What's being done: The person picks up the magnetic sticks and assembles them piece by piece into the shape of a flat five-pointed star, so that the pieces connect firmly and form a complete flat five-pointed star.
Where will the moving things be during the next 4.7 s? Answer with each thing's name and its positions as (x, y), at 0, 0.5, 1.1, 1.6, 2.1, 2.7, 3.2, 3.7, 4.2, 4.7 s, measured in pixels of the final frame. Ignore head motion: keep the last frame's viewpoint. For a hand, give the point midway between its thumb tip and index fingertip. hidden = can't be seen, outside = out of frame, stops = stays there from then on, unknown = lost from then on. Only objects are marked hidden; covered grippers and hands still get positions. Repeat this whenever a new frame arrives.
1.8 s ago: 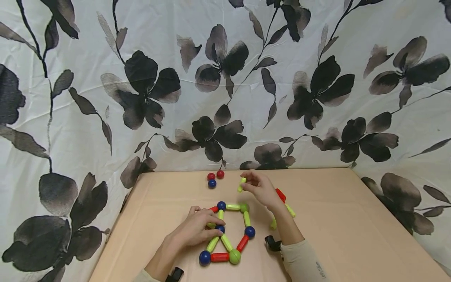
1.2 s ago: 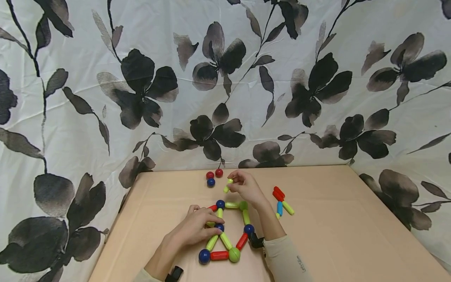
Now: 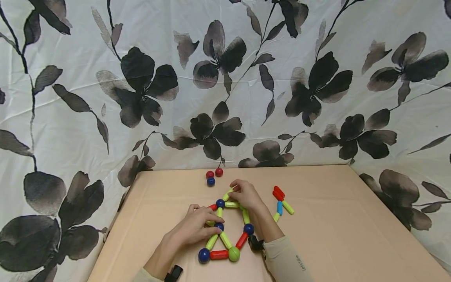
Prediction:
lime green magnetic stick: (276, 217) (276, 217) (276, 217) (276, 217) (276, 217) (269, 214) (264, 204) (257, 186) (240, 184) (240, 191)
right hand: (228, 192) (226, 194) (226, 191) (243, 190) (266, 212) (265, 219) (261, 207) (252, 186) (235, 182) (236, 188)

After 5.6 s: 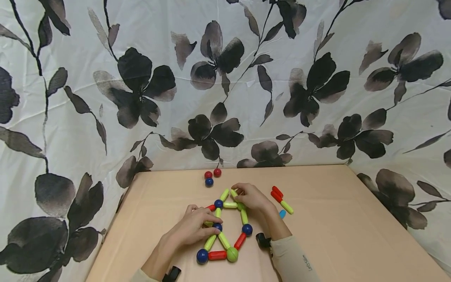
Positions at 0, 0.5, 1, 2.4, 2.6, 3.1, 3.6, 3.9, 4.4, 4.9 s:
dark blue magnetic ball: (209, 183) (209, 183) (209, 183) (210, 185) (212, 186) (221, 179) (230, 185) stops
right hand: (231, 195) (230, 195) (230, 196) (206, 188) (207, 189) (215, 180) (225, 185) (226, 187) (229, 184) (238, 211)

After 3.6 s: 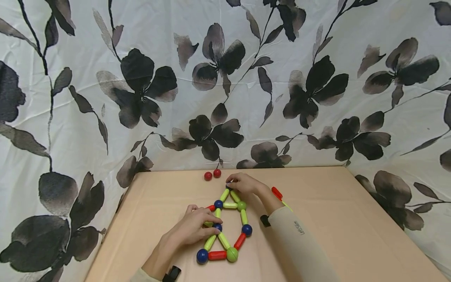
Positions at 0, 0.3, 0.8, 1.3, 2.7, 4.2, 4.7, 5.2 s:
lime green magnetic stick: (225, 195) (225, 195) (225, 195) (225, 195) (205, 200) (195, 213) stops
lime green magnetic stick: (235, 197) (235, 197) (235, 197) (235, 197) (214, 194) (204, 206) stops
dark blue magnetic ball: (230, 186) (230, 187) (230, 188) (230, 188) (203, 191) (192, 208) stops
left hand: (220, 229) (220, 230) (220, 229) (220, 228) (223, 231) (229, 235) stops
right hand: (225, 186) (226, 187) (229, 185) (238, 212) (238, 212) (254, 186) (272, 182) (281, 205)

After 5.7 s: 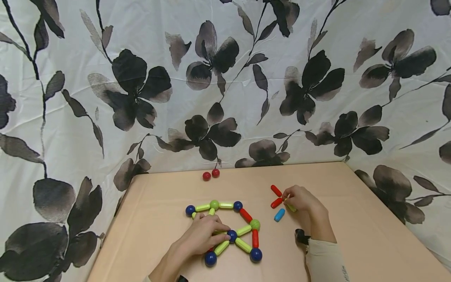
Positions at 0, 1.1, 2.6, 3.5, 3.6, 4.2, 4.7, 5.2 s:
lime green magnetic stick: (290, 206) (253, 188) (222, 196) stops
right hand: (284, 202) (252, 184) (222, 194) (244, 190) (249, 190) (269, 189) (275, 204) (275, 216)

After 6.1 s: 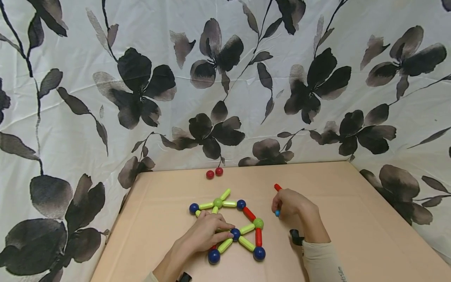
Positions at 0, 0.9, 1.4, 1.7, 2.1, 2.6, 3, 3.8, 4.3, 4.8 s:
light blue magnetic stick: (278, 211) (262, 187) (252, 180) (245, 183) (239, 189) (238, 192) (235, 193) stops
right hand: (277, 216) (257, 183) (248, 176) (240, 181) (235, 187) (234, 190) (232, 193) stops

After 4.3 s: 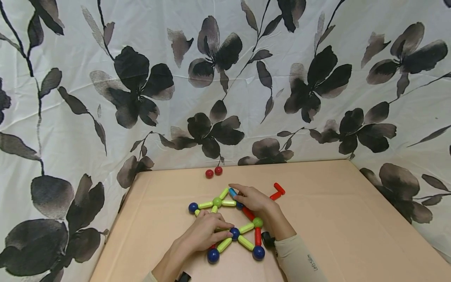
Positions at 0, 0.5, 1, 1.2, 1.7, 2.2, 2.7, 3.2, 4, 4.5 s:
red magnetic ball: (218, 170) (218, 170) (218, 170) (218, 170) (218, 171) (221, 171) (226, 173) (230, 181) (229, 183) (229, 186)
right hand: (229, 193) (230, 194) (230, 177) (221, 173) (215, 171) (218, 174) (222, 177) (226, 182) (225, 186) (226, 186)

